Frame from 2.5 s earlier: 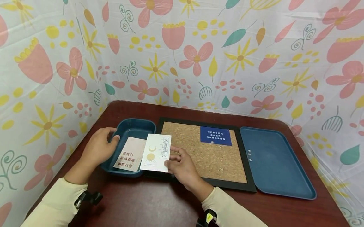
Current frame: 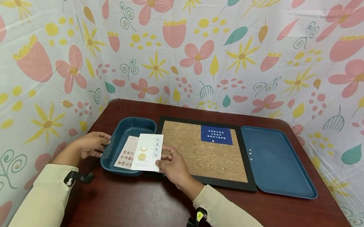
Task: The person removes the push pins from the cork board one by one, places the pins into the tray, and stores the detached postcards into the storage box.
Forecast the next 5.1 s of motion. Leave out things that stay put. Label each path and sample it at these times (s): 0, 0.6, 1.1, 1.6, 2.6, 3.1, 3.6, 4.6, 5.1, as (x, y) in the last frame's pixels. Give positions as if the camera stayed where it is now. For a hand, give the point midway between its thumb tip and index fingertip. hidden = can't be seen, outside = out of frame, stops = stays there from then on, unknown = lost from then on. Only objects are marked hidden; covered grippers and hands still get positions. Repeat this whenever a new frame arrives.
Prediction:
white postcard with yellow moons: (148, 153) (144, 152) (142, 153) (137, 153) stops
left hand: (118, 141) (118, 142) (118, 142) (118, 142) (116, 140) (120, 132) (137, 131) (172, 140) (182, 144)
right hand: (164, 154) (160, 154) (157, 153) (157, 154) (163, 154) (170, 152) (176, 150) (193, 149) (203, 146)

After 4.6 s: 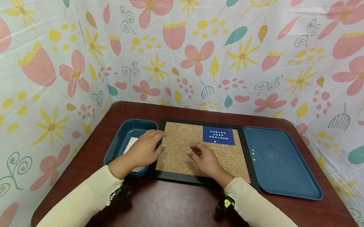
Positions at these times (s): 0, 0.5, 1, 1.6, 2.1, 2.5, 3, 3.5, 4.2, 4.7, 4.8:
left hand: (173, 141) (183, 144) (194, 149) (205, 150) (210, 148) (213, 149) (216, 149) stops
right hand: (194, 149) (204, 147) (211, 145) (215, 143) (217, 141) (220, 140) (220, 140) (221, 140) (220, 142) (223, 144) (223, 144)

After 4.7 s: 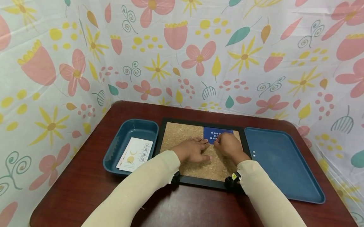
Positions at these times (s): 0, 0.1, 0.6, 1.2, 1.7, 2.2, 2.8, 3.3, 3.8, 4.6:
right hand: (224, 146) (224, 146) (226, 145) (217, 142) (216, 143) (225, 144) (240, 145) (247, 148) (256, 148) (256, 143)

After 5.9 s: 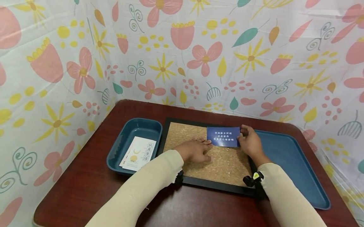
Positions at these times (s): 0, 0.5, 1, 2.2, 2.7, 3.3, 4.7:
blue postcard with white text: (224, 137) (226, 141) (229, 150) (224, 151) stops
left hand: (219, 152) (219, 151) (219, 151) (218, 145) (209, 142) (192, 140) (124, 130)
right hand: (247, 130) (246, 137) (245, 146) (240, 153) stops

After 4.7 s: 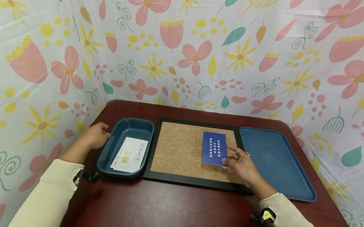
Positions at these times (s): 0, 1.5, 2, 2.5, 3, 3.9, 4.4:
blue postcard with white text: (214, 149) (211, 148) (209, 148) (205, 148) (201, 148) (197, 147) (195, 147)
left hand: (114, 130) (118, 138) stops
right hand: (231, 152) (227, 151) (224, 152) (221, 151) (217, 151) (213, 150) (210, 150)

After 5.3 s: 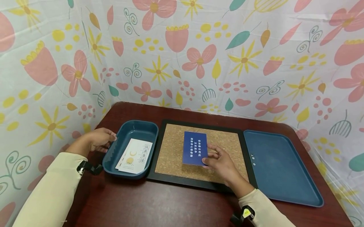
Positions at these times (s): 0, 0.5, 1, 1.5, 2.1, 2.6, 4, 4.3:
blue postcard with white text: (195, 149) (193, 149) (189, 148) (187, 148) (183, 148) (181, 148) (174, 147) (172, 147)
right hand: (211, 152) (208, 152) (204, 152) (202, 152) (199, 151) (197, 150) (189, 150) (187, 150)

